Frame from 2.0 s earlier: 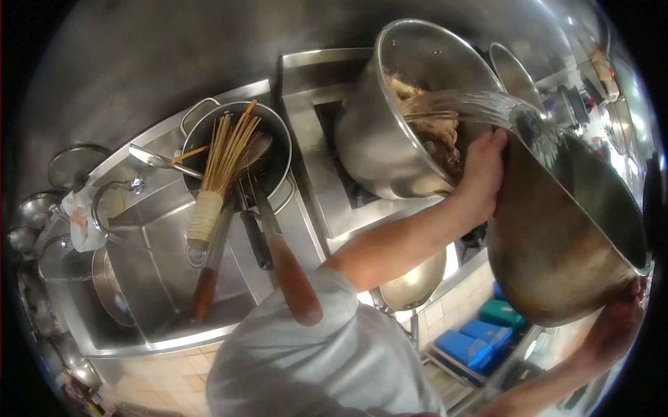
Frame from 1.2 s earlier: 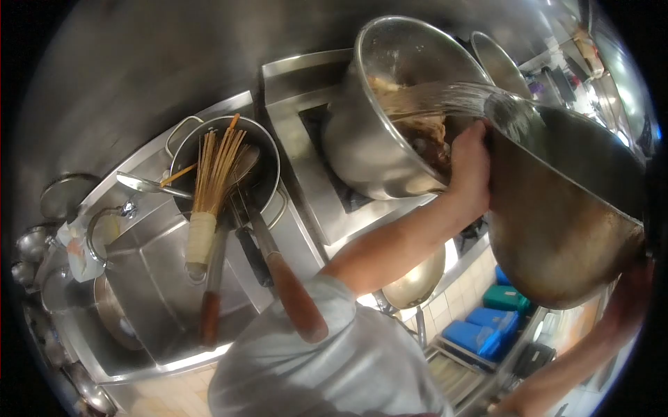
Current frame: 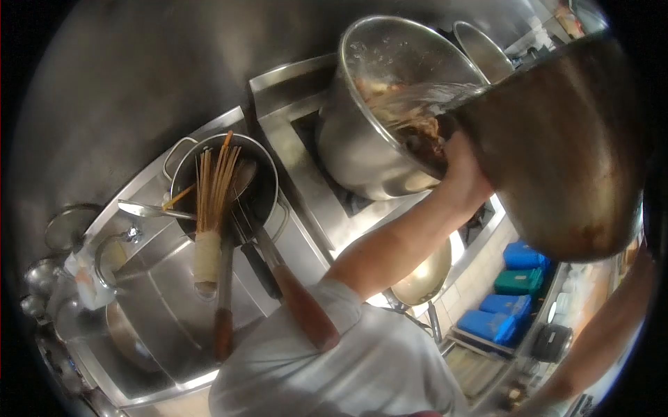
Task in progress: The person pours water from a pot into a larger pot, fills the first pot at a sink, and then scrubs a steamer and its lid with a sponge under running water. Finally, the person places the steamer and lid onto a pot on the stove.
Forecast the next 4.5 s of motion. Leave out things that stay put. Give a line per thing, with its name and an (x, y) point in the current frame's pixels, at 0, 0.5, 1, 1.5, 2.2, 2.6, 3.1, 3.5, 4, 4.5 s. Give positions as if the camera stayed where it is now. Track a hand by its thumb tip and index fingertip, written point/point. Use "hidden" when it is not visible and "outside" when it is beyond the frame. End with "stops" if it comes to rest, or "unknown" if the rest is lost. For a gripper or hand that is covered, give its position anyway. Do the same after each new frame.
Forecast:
stainless steel pot with two handles: (553, 146) (535, 112) (551, 213) (451, 310) (243, 365) (193, 318) (193, 287) (196, 293) stops
left hand: (469, 108)/(506, 116) (479, 108)/(505, 105) (514, 187)/(524, 182) (399, 404)/(411, 387) (193, 410)/(182, 394) (159, 357)/(153, 346) (172, 314)/(167, 314) (166, 363)/(154, 358) outside outside

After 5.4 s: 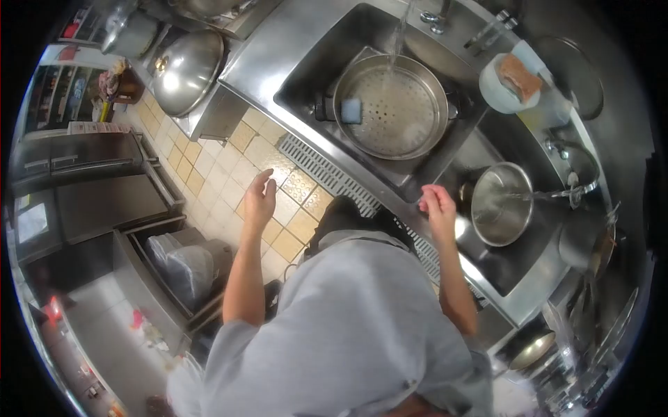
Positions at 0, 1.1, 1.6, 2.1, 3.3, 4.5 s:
blue sponge with green scouring side: (351, 111) (358, 104) (392, 101) (386, 109) hidden (407, 153)
left hand: (271, 181)/(270, 171) (352, 70)/(350, 64) (357, 66)/(360, 59) (353, 72)/(359, 60) stops
right hand: (427, 191)/(423, 190) (348, 113)/(353, 102) (389, 104)/(393, 98) (390, 107)/(392, 101) (349, 97)/(351, 94) (413, 147)/(418, 149)

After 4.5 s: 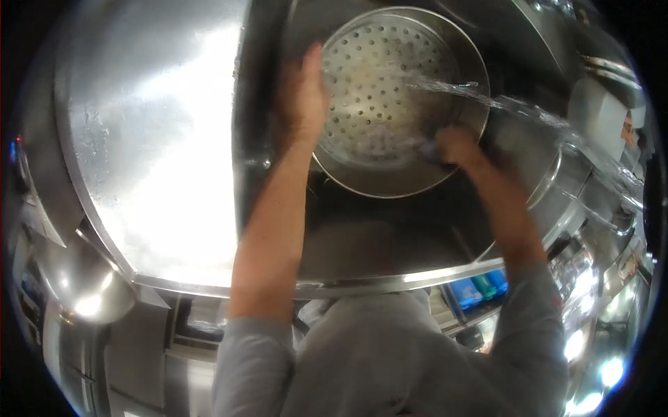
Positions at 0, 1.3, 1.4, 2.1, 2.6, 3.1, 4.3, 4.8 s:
blue sponge with green scouring side: (430, 150) (427, 93) (422, 82) (370, 124) (348, 159) hidden (327, 86) (330, 145)
left hand: (317, 74)/(315, 48) (319, 68)/(317, 44) (316, 69)/(315, 45) (319, 75)/(316, 51) (322, 70)/(321, 45) (317, 75)/(318, 46) (314, 55)/(321, 46) (312, 124)/(272, 107)
right hand: (442, 152)/(446, 148) (430, 106)/(433, 95) (425, 100)/(430, 89) (381, 130)/(381, 117) (358, 154)/(351, 144) (447, 142)/(450, 141) (321, 61)/(322, 57) (338, 153)/(336, 131)

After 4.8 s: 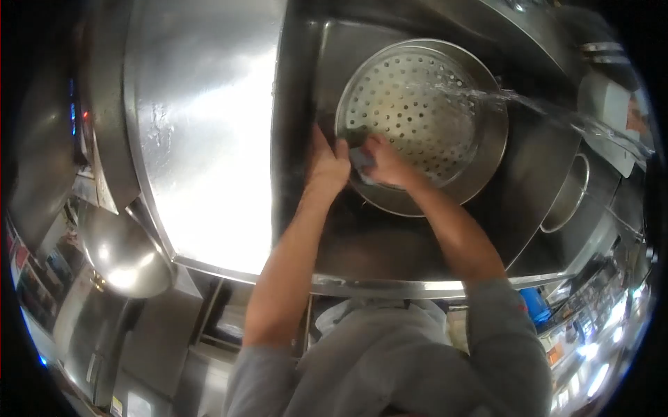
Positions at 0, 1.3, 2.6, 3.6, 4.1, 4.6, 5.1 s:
perforated metal steamer with black handles: (421, 127) (430, 129) (377, 151) (417, 148) (420, 145) (418, 144) (421, 140)
blue sponge with green scouring side: (361, 161) (441, 131) (453, 135) (484, 44) (436, 124) (447, 90) (449, 164)
left hand: (341, 139)/(308, 125) (354, 209)/(354, 204) (219, 233)/(202, 222) (238, 156)/(245, 135) (243, 156)/(256, 135) (241, 152)/(255, 133) (244, 149)/(256, 135)
right hand: (368, 167)/(366, 148) (444, 131)/(445, 123) (455, 147)/(471, 110) (482, 57)/(492, 46) (444, 155)/(456, 120) (454, 123)/(465, 86) (462, 171)/(471, 149)

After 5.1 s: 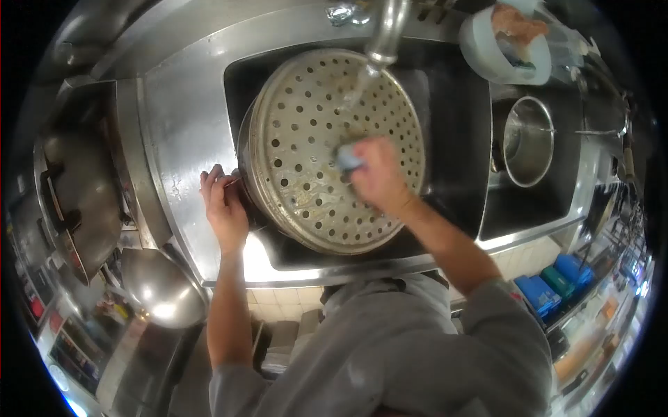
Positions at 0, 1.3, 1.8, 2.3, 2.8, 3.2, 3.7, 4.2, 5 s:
perforated metal steamer with black handles: (334, 151) (338, 161) (373, 165) (372, 153) (379, 175) (352, 178) (341, 194) (313, 211) (283, 210)
blue sponge with green scouring side: (349, 158) (276, 97) (362, 89) (514, 37) (538, 42) (559, 47) (367, 123) (353, 128) hidden
left hand: (228, 188)/(232, 179) (250, 192)/(251, 181) (291, 199)/(294, 187) (310, 205)/(301, 197) (297, 253)/(292, 243) (278, 243)/(274, 250) (289, 257)/(287, 256) (285, 270)/(282, 256) (245, 257)/(249, 253)
right hand: (362, 160)/(361, 142) (291, 94)/(281, 85) (371, 87)/(366, 73) (519, 37)/(519, 22) (486, 39)/(485, 30) (558, 48)/(557, 31) (379, 144)/(375, 118) (368, 142)/(355, 112) (399, 88)/(389, 94)

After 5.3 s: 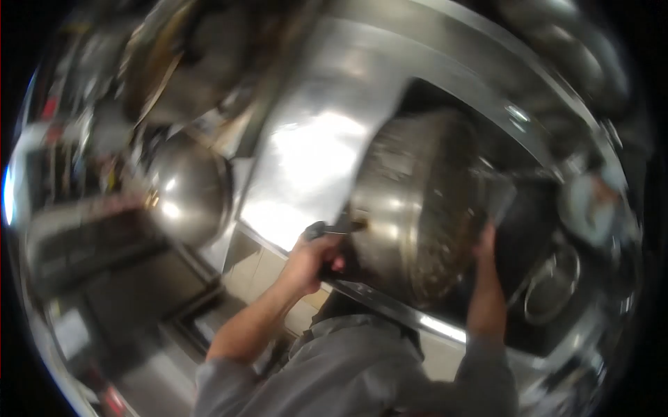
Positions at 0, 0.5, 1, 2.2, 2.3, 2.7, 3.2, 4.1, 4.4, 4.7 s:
perforated metal steamer with black handles: (417, 206) (488, 240) (459, 214) (469, 205) (471, 211) (477, 227) (489, 255) (481, 243) (455, 225) (444, 214)
blue sponge with green scouring side: hidden (519, 272) (534, 254) (518, 245) (510, 253) (486, 278) (489, 293) (455, 287) (445, 283) (436, 280)
left hand: (336, 233)/(332, 241) (410, 243)/(404, 259) (391, 205)/(387, 218) (398, 166)/(390, 164) (400, 164)/(393, 160) (435, 182)/(430, 171) (473, 216)/(472, 205) (426, 267)/(432, 255) (384, 259)/(389, 249) (368, 254)/(371, 246)
right hand: (488, 217)/(479, 214) (520, 274)/(521, 268) (522, 263)/(542, 259) (517, 250)/(523, 238) (508, 260)/(517, 246) (485, 279)/(495, 271) (487, 294)/(503, 286) (456, 290)/(470, 279) (448, 284)/(460, 272) (437, 279)/(448, 263)

